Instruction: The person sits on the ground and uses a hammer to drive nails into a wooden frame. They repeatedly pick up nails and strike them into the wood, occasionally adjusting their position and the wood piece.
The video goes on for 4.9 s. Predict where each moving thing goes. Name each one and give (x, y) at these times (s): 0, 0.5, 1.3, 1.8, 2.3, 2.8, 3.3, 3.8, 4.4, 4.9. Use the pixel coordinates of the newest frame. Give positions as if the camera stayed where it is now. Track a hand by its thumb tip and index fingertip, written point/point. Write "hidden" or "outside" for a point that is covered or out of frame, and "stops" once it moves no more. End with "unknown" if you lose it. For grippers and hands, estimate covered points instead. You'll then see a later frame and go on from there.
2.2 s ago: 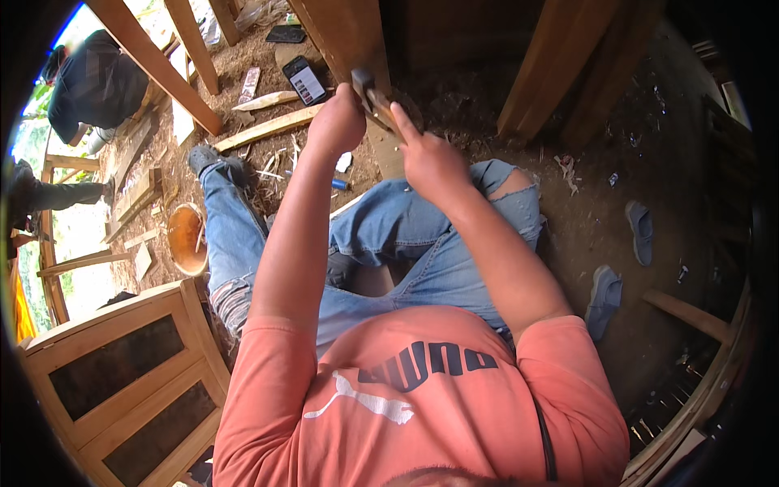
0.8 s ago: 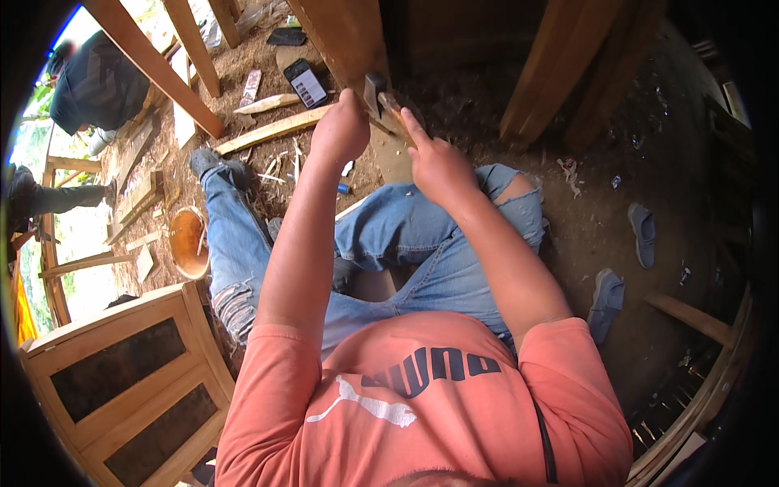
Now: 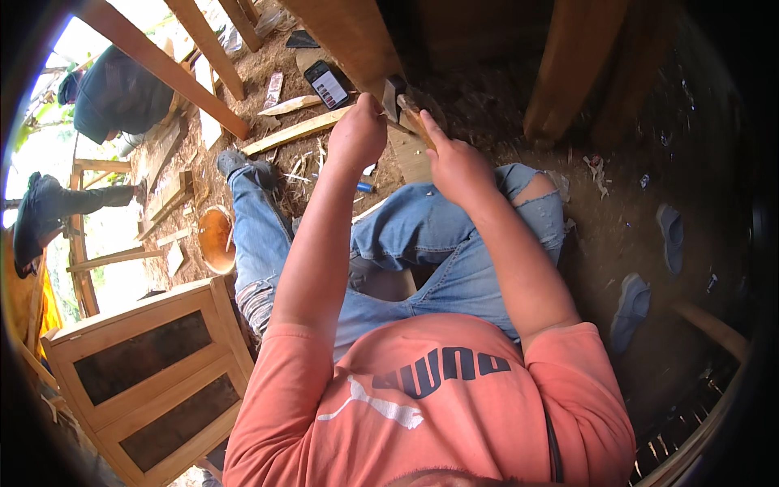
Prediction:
left hand: (381, 116)/(373, 111) (380, 117)/(374, 112) (380, 113)/(373, 107) (383, 98)/(371, 94) (376, 108)/(365, 103) (374, 109)/(365, 104) (374, 106)/(364, 98) (371, 103)/(363, 98) (373, 106)/(365, 98) (373, 99)/(363, 97)

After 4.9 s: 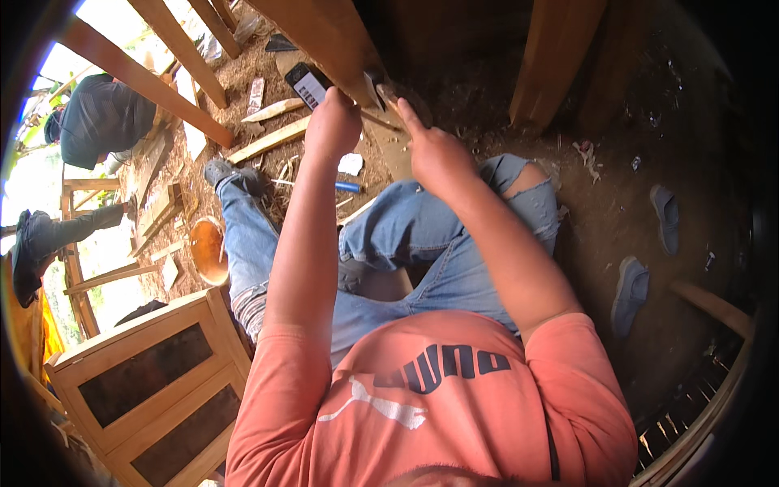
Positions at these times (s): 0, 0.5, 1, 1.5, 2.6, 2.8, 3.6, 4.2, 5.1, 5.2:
wooden-handled hatchet hammer: (397, 112) (398, 131) (403, 131) (448, 138) (408, 133) (410, 140) (470, 145) (472, 144) (350, 119) (381, 122)
thin wooden stick: (374, 119) (363, 123) (352, 128) (314, 191) (301, 192) (293, 202) (286, 230) (270, 241) (261, 248) (267, 244)
left hand: (354, 103)/(344, 101) (356, 111)/(345, 105) (333, 126)/(322, 123) (291, 205)/(286, 206) (265, 208)/(263, 209) (252, 227)/(251, 228) (273, 242)/(268, 244) (260, 252)/(255, 251) (255, 255)/(248, 250) (260, 253)/(255, 247)
right hand: (422, 154)/(405, 112) (423, 162)/(403, 122) (418, 155)/(421, 135) (433, 143)/(425, 135) (411, 108)/(410, 111) (406, 118)/(404, 120) (456, 130)/(455, 140) (456, 126)/(455, 132) (331, 92)/(325, 106) (361, 108)/(356, 109)

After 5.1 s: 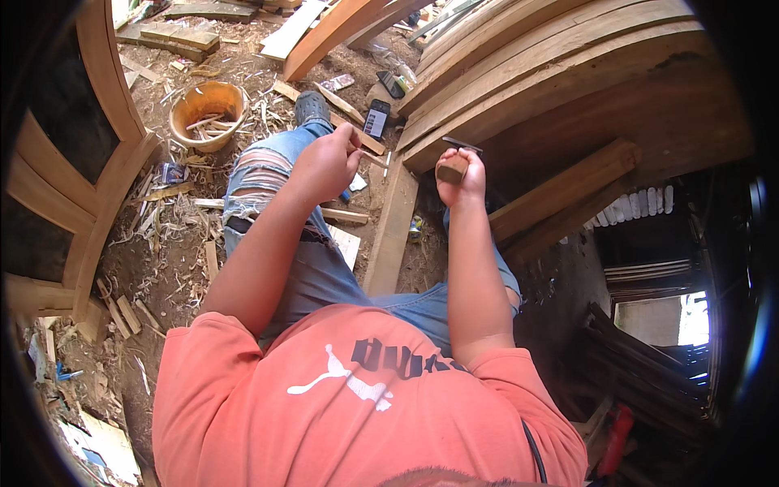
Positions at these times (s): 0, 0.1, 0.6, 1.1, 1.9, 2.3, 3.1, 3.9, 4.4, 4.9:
wooden-handled hatchet hammer: (454, 164) (455, 179) (415, 230) (408, 234) (415, 245) (410, 248) (412, 232) (412, 235) (410, 237) (415, 224)
thin wooden stick: (370, 156) (369, 158) (364, 184) (389, 206) (344, 188) (356, 189) (379, 190) (405, 188) (410, 190) (407, 183)
left hand: (358, 153)/(352, 146) (357, 156)/(351, 150) (359, 181)/(352, 171) (379, 202)/(377, 193) (358, 200)/(356, 195) (355, 205)/(357, 199) (380, 193)/(379, 188) (406, 176)/(402, 168) (415, 176)/(404, 170) (413, 169)/(393, 166)
right hand: (463, 149)/(454, 149) (457, 166)/(451, 163) (406, 232)/(409, 230) (406, 248)/(417, 239) (411, 256)/(425, 248) (404, 253)/(415, 244) (402, 237)/(402, 236) (400, 244)/(400, 242) (402, 244)/(402, 242) (408, 233)/(409, 232)

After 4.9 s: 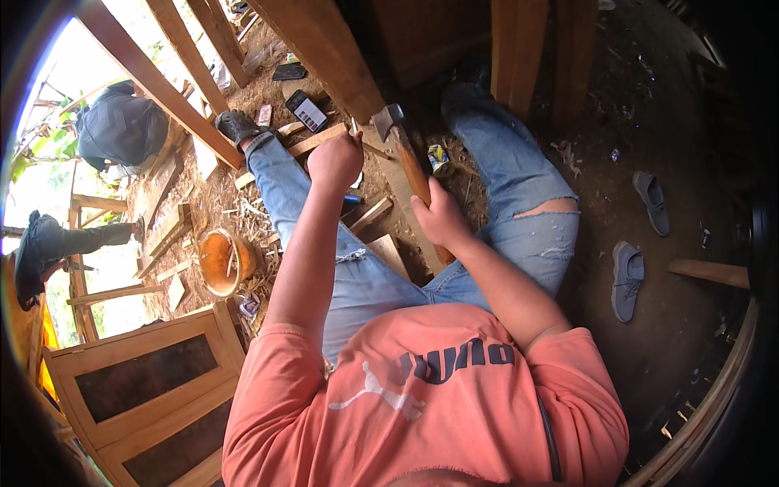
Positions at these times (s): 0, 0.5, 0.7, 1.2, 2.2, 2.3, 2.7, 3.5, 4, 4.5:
thin wooden stick: (371, 149) (375, 150) (375, 151) (373, 155) (386, 157) (385, 158) (381, 157) (377, 159) (382, 155) (392, 158)
left hand: (359, 135)/(346, 149) (366, 137)/(353, 145) (365, 139)/(352, 149) (352, 133)/(350, 132) (355, 119)/(370, 145) (354, 120)/(369, 145) (346, 123)/(364, 145) (331, 130)/(353, 148) (344, 125)/(363, 146) (353, 115)/(372, 139)
right hand: (414, 197)/(420, 188) (408, 199)/(417, 189) (412, 198)/(420, 188) (414, 197)/(421, 188) (417, 205)/(423, 194) (416, 207)/(423, 196) (416, 209)/(423, 198) (414, 201)/(424, 194) (418, 207)/(427, 194) (425, 199)/(435, 192)

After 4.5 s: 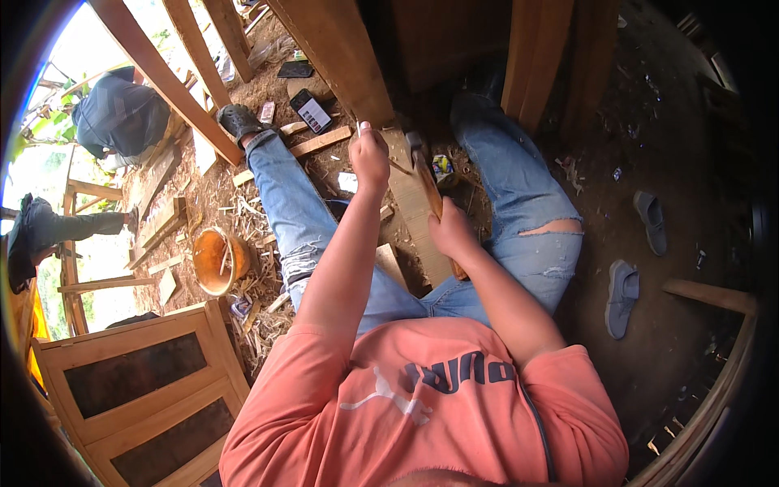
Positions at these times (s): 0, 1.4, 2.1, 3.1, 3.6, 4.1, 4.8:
wooden-handled hatchet hammer: (432, 195) (422, 191) (440, 204) (438, 296) (477, 261) (435, 275) (429, 292)
thin wooden stick: (398, 167) (395, 166) (402, 167) hidden hidden hidden (490, 158)
left hand: (361, 119)/(379, 146) (365, 123)/(381, 150) (373, 120)/(387, 148) (473, 216)/(465, 217) unknown
right hand: (428, 210)/(438, 204) (421, 212)/(431, 206) (429, 212)/(431, 215) (442, 207)/(430, 199) (441, 184)/(429, 187) (440, 175)/(431, 171) (481, 165)/(485, 162)

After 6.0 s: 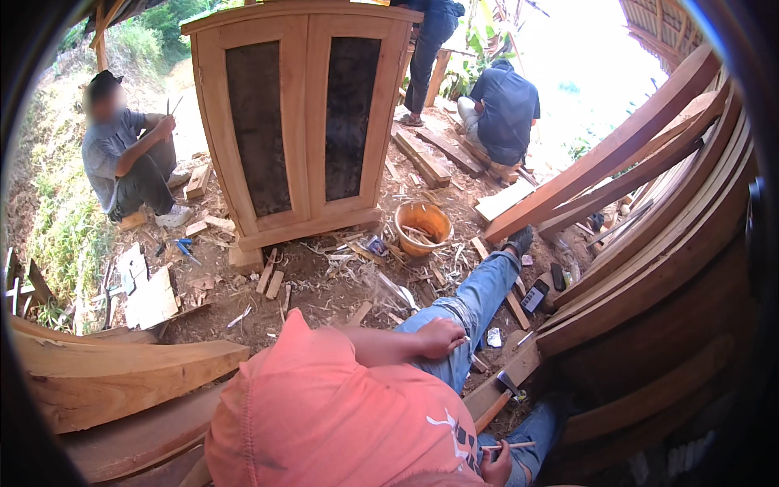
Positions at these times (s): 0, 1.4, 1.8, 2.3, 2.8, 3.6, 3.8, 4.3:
thin wooden stick: (509, 446) (526, 473) (552, 465) hidden hidden (534, 486) outside (548, 435)
white cigarette: (463, 340) (460, 338) (460, 337) (461, 339) (460, 337) (507, 330) (525, 322) hidden
left hand: (462, 343)/(458, 340) (463, 341)/(456, 339) (462, 341)/(455, 340) (463, 340)/(458, 339) (461, 341)/(456, 339) (503, 334)/(500, 336) (525, 320)/(523, 321) (583, 386)/(584, 367)
right hand: (489, 445)/(504, 437) (554, 460)/(545, 458) (546, 464)/(542, 464) (545, 464)/(544, 462) (542, 465)/(543, 462) (515, 483)/(537, 479) (517, 480)/(536, 481) (528, 431)/(546, 427)

